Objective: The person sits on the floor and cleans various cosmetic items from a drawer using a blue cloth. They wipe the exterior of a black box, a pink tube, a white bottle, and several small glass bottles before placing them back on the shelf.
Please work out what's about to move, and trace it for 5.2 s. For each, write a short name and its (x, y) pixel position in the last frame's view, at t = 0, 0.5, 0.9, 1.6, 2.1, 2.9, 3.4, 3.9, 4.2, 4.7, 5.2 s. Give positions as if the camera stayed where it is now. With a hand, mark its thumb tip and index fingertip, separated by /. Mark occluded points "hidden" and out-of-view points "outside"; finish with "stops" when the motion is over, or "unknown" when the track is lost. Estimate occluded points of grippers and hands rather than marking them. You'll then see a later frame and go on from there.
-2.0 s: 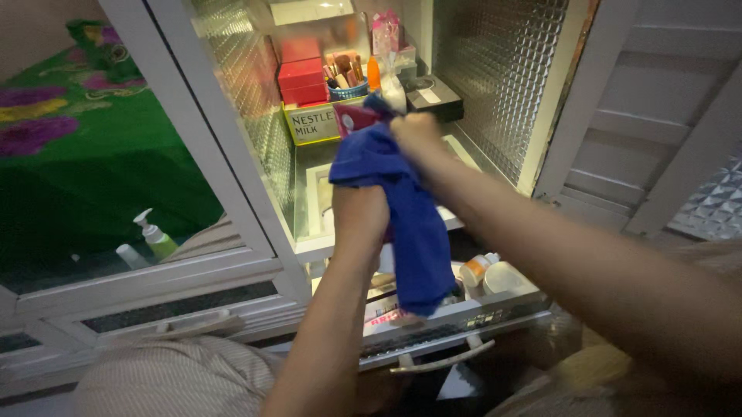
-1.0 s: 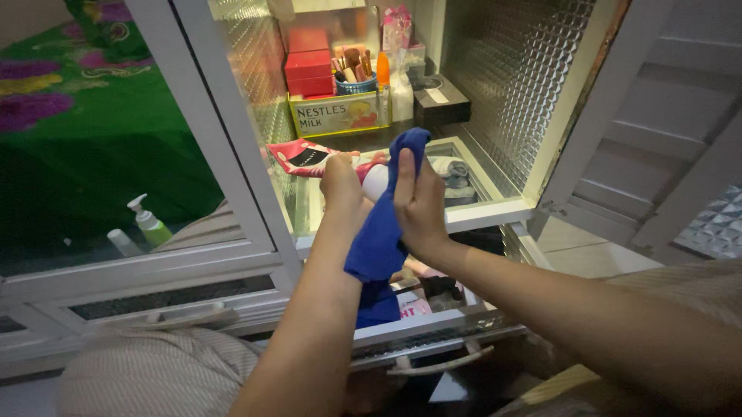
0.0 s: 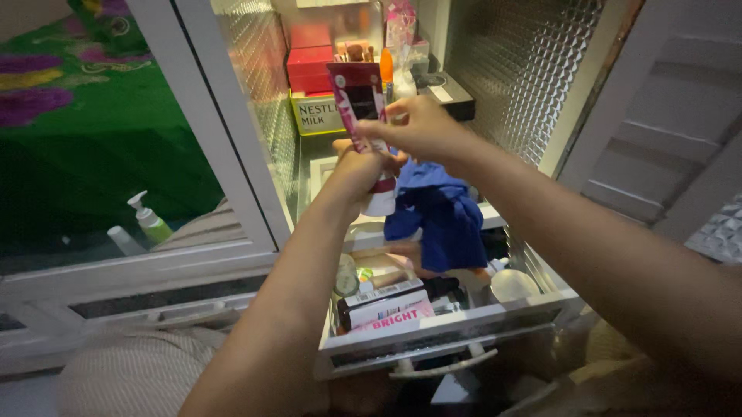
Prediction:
blue cloth: (438, 214) (438, 214) (438, 214) (438, 214) (438, 214) (434, 203) (373, 234) (496, 215) (498, 196) (484, 202) (473, 167)
pink tube with white cap: (365, 130) (349, 49) outside hidden hidden (301, 42) stops
brown pump bottle with white label: (388, 295) (388, 295) (388, 295) (388, 295) (388, 295) (388, 295) (388, 295) (388, 295) (388, 295) (426, 292) (383, 244)
left hand: (399, 160)/(396, 150) (399, 171)/(351, 142) (383, 173)/(360, 159) (380, 175)/(363, 163) (376, 178)/(358, 162) (349, 177)/(346, 173) (333, 186)/(336, 173) (396, 293)/(418, 262) (412, 303)/(409, 286) (411, 314)/(408, 295) (385, 230)/(394, 223)
right hand: (365, 132)/(378, 129) (352, 70)/(380, 52) (322, 3)/outside (297, 17)/(314, 4) (301, 14)/outside (416, 179)/(423, 154) (357, 210)/(348, 184) (504, 179)/(498, 166) (512, 148)/(496, 133) (488, 162)/(475, 148) (510, 125)/(499, 115)

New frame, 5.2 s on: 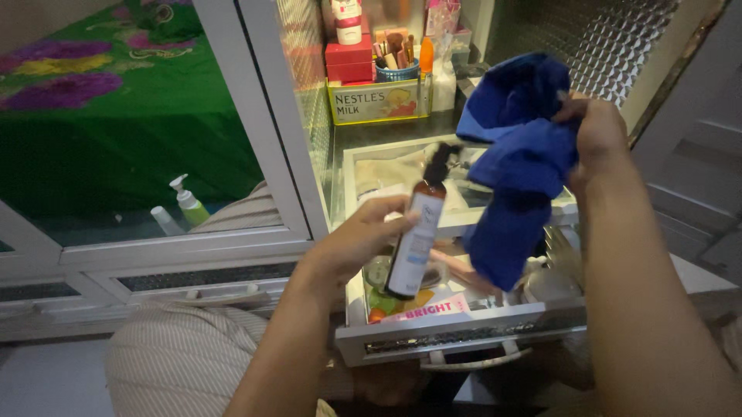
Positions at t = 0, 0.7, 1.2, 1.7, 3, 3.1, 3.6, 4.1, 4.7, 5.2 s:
blue cloth: (516, 156) (449, 187) (416, 211) (415, 218) (456, 222) (459, 221) (442, 211) (432, 210) (455, 196) (526, 172)
brown pump bottle with white label: (417, 232) (424, 194) (384, 159) (390, 154) (431, 137) (440, 131) (420, 98) (407, 109) (398, 102) (383, 100)
left hand: (417, 217)/(426, 211) (413, 173)/(441, 176) (384, 155)/(397, 161) (379, 149)/(368, 152) (434, 125)/(433, 125) (443, 123)/(438, 119) (431, 87)/(407, 82) (421, 107)/(376, 99) (412, 100)/(370, 84) (400, 109)/(369, 98)
right hand: (558, 113)/(546, 102) (445, 103)/(441, 104) (403, 119)/(411, 108) (393, 133)/(390, 144) (421, 167)/(406, 143) (423, 166)/(410, 147) (430, 132)/(427, 146) (424, 129)/(435, 156) (467, 93)/(477, 126) (406, 162)/(417, 122)

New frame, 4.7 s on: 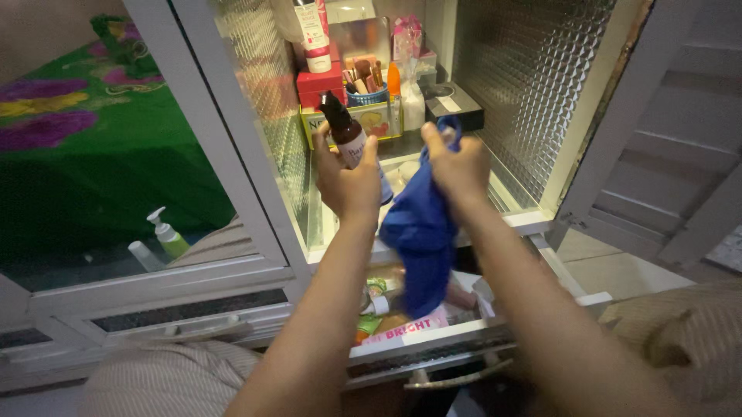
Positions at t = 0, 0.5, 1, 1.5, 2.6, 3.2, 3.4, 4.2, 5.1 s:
blue cloth: (423, 226) (487, 198) (487, 198) (487, 198) (487, 198) (487, 198) (487, 198) (487, 198) (478, 225)
brown pump bottle with white label: (354, 148) (337, 146) (323, 134) (299, 115) (302, 137) stops
frosted bottle with gold cap: (357, 299) (357, 299) (357, 299) (357, 299) hidden hidden (358, 292) (360, 286) (364, 205)
left hand: (373, 140)/(333, 127) (365, 148)/(334, 139) (353, 193)/(321, 185) (349, 199)/(325, 187) (369, 231)/(380, 223) (351, 305)/(356, 280) (350, 309)/(360, 280) (360, 305)/(373, 277) (352, 197)/(375, 215)
right hand: (425, 131)/(437, 159) (375, 195)/(382, 158) (343, 167)/(356, 151) (319, 152)/(333, 137) (388, 212)/(385, 193) (374, 295)/(355, 286) (374, 312)/(336, 284) (395, 320)/(393, 314) (454, 189)/(454, 176)

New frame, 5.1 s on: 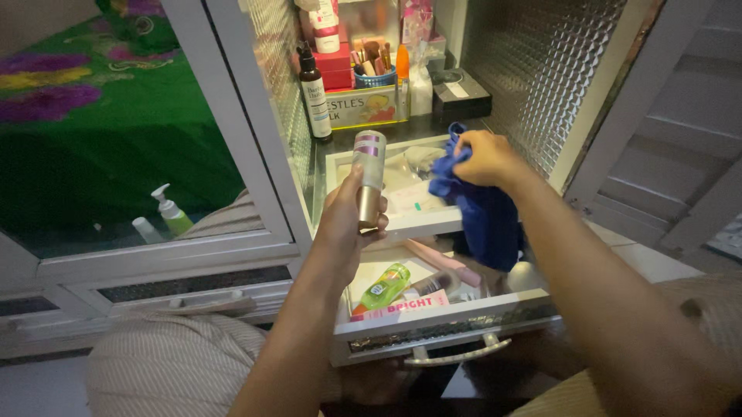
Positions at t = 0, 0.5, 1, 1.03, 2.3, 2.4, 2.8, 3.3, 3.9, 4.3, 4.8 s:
blue cloth: (481, 203) (401, 173) (384, 178) (382, 182) (442, 179) (439, 183) (435, 192) (409, 202) (487, 162) stops
frosted bottle with gold cap: (369, 177) (361, 162) (353, 147) (352, 147) (373, 119) (373, 115) (369, 135) (331, 128) (342, 131) (343, 134) (336, 109)
left hand: (356, 169)/(379, 188) (379, 152)/(399, 182) (353, 131)/(368, 164) (355, 132)/(368, 166) (401, 117)/(373, 118) (400, 115)/(379, 116) (393, 130)/(360, 122) (359, 128)/(319, 121) (362, 142)/(333, 130) (361, 146)/(336, 136) (358, 188)/(360, 183)
right hand: (458, 166)/(459, 153) (380, 117)/(379, 111) (363, 124)/(359, 136) (364, 124)/(360, 136) (419, 184)/(400, 143) (412, 178)/(397, 135) (405, 169)/(399, 152) (376, 173)/(373, 168) (367, 174)/(370, 136) (350, 173)/(353, 154) (334, 138)/(340, 128)

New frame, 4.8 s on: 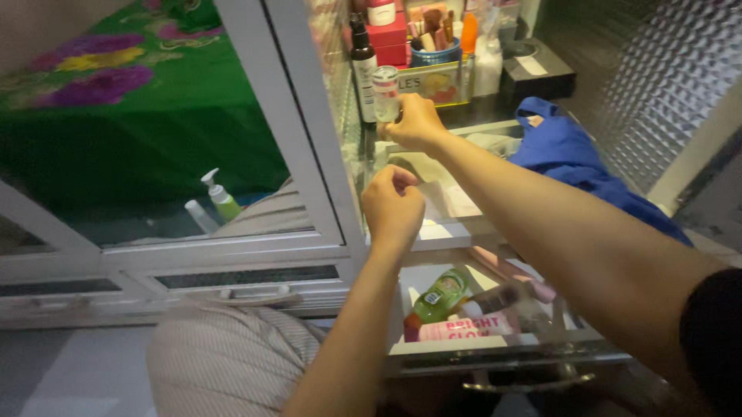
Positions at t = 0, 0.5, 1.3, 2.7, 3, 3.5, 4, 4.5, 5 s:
blue cloth: (574, 160) (574, 160) (574, 160) (562, 200) (551, 210) (562, 176) (456, 197) (450, 237) (462, 228)
frosted bottle with gold cap: (386, 98) (358, 97) (377, 116) stops
green bottle with orange cap: (438, 298) (438, 298) (438, 298) (438, 298) (458, 296) (460, 290) (442, 225) (418, 136) (439, 127)
left hand: (406, 189)/(409, 183) (402, 186)/(406, 181) (403, 189)/(408, 184) (436, 305)/(436, 279) (427, 316)/(429, 289) (446, 297)/(441, 273) (412, 122)/(400, 112) (427, 117)/(413, 133) (445, 118)/(430, 123)
right hand: (380, 128)/(387, 118) (367, 123)/(374, 112) (407, 133)/(413, 112) (534, 168)/(524, 146) (524, 159)/(525, 155) (570, 59)/(557, 66) (411, 104)/(411, 98) (444, 98)/(437, 100) (453, 104)/(436, 126)

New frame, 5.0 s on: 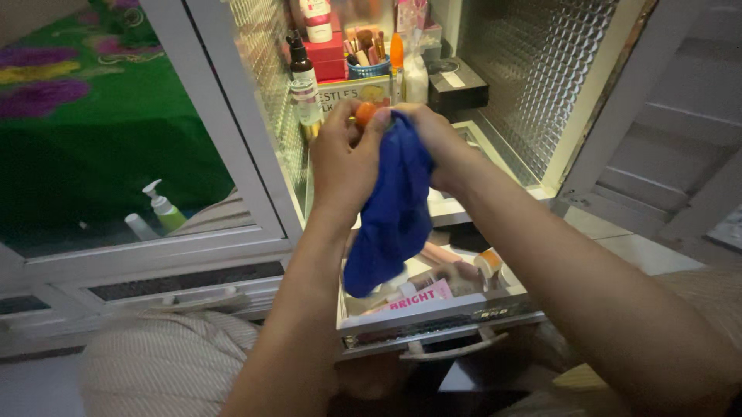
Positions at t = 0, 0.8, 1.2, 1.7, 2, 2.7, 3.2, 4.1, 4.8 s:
blue cloth: (394, 203) (391, 196) (381, 203) (407, 199) (380, 207) (384, 201) (451, 157) (426, 158) (426, 158)
green bottle with orange cap: (371, 118) (358, 127) (361, 119) (366, 109) (344, 101) (356, 126) (366, 146) (343, 118) (330, 115)
left hand: (382, 113)/(371, 119) (358, 137)/(363, 129) (355, 141)/(329, 130) (374, 109)/(352, 115) (355, 94)/(363, 100) (337, 103)/(372, 103) (369, 127)/(378, 129) (363, 166)/(363, 165) (369, 173)/(364, 172)
right hand: (393, 103)/(380, 123) (376, 112)/(380, 138) (368, 99)/(359, 121) (391, 91)/(381, 116) (370, 121)/(356, 132) (392, 100)/(380, 127) (438, 101)/(473, 94) (345, 138)/(348, 126) (338, 134)/(352, 115)

